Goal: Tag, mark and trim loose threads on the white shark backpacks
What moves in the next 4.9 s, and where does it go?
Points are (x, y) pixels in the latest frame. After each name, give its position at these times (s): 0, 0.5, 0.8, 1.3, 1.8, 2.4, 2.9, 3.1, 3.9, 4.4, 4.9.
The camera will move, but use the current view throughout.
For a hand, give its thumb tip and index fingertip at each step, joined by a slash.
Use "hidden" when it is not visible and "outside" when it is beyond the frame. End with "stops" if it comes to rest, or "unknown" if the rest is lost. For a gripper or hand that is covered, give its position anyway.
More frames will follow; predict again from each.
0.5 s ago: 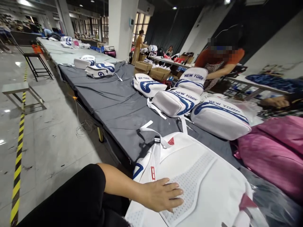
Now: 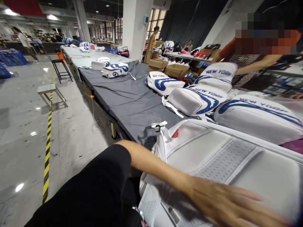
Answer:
white shark backpack: (223, 173) (207, 203) (194, 200) (203, 180) (197, 170) (196, 167) (194, 166) (195, 168) (194, 172) (217, 210) outside
left hand: outside outside/(258, 224) (263, 193)/(245, 177) (226, 201)/(237, 196) (236, 214)/(229, 205) (239, 216)/(230, 205) (237, 215)/(227, 203) (238, 215)/(227, 203) (234, 214)/(228, 204) (248, 208)/(250, 201) (223, 180)/(243, 180)

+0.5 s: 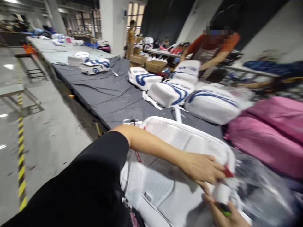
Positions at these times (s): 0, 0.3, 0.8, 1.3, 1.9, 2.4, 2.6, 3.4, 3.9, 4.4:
white shark backpack: (178, 177) (168, 177) (173, 159) (170, 152) (169, 150) (168, 149) (169, 150) (168, 154) (181, 180) (174, 196)
green pen with black end: hidden (219, 204) outside (243, 217) (229, 206) (225, 202) (226, 202) (223, 198) (230, 208) (203, 201)
left hand: (216, 192)/(210, 182) (212, 159)/(202, 149) (190, 171)/(197, 166) (197, 179)/(192, 174) (199, 180)/(193, 174) (197, 180)/(191, 173) (198, 180)/(192, 173) (196, 180)/(192, 173) (201, 173)/(202, 167) (185, 155)/(197, 152)

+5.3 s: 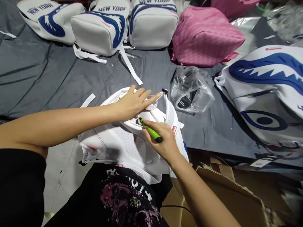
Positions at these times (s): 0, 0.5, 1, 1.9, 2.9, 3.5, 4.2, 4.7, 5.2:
white shark backpack: (133, 139) (132, 134) (130, 133) (129, 133) (121, 140) (125, 142) (139, 142) (137, 140) (136, 137)
green pen with black end: (151, 131) (148, 128) (150, 127) (148, 125) (143, 126) (137, 122) (137, 119) (139, 120) (135, 118)
left hand: (140, 112)/(161, 94) (140, 114)/(159, 93) (143, 111)/(159, 92) (141, 108)/(155, 95) (137, 108)/(151, 95) (123, 109)/(144, 90) (124, 107)/(143, 86) (124, 106)/(138, 86) (124, 105)/(139, 86)
right hand: (144, 131)/(142, 124) (143, 127)/(138, 122) (145, 126)/(140, 121) (145, 125)/(138, 124) (140, 126)/(139, 126) (134, 123)/(132, 122) (133, 120)/(130, 112) (135, 121)/(131, 114) (131, 117)/(128, 111)

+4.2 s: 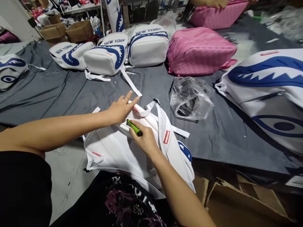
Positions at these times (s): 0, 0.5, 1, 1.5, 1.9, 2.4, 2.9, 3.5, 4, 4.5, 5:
white shark backpack: (138, 150) (136, 147) (134, 144) (134, 142) (133, 142) (132, 140) (131, 140) (129, 142) (123, 144) (128, 144) (128, 143)
green pen with black end: (134, 128) (136, 129) (133, 126) (134, 127) (134, 126) (131, 123) (131, 125) (131, 125) (127, 122) hidden hidden
left hand: (124, 117)/(138, 99) (123, 117)/(135, 99) (123, 115)/(136, 99) (122, 118)/(137, 98) (123, 116)/(137, 100) (123, 116)/(137, 100) (124, 117)/(137, 99) (122, 115)/(135, 99) (121, 113)/(132, 99) stops
right hand: (131, 129)/(128, 121) (131, 129)/(129, 123) (128, 126)/(127, 121) (128, 125)/(127, 120) (129, 127)/(127, 121) (129, 124)/(128, 119) (130, 127)/(125, 120) (130, 127)/(125, 120) (125, 125)/(122, 120) (188, 107)/(189, 106) (189, 107)/(189, 106)

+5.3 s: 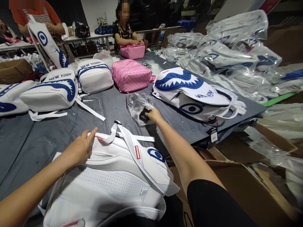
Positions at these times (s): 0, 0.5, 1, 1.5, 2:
white shark backpack: (109, 180) (109, 183) (104, 199) (101, 196) (100, 188)
green pen with black end: hidden hidden (136, 139) (126, 146) (128, 152)
black hang tag: (144, 115) (140, 117) (108, 152) (109, 146) hidden
left hand: (88, 149)/(96, 129) (94, 144)/(96, 129) (98, 156)/(100, 157) (88, 165)/(77, 146) (86, 169)/(74, 152)
right hand: (145, 115)/(146, 113) (143, 117)/(138, 114) (124, 137)/(120, 130) (120, 148)/(113, 149) (108, 161)/(106, 163)

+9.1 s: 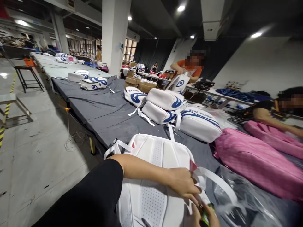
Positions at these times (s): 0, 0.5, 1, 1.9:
white shark backpack: (159, 186) (170, 190) (167, 203) (162, 176)
left hand: (200, 204)/(194, 191) outside/(207, 215) (219, 184)/(197, 178) (198, 211)/(194, 204)

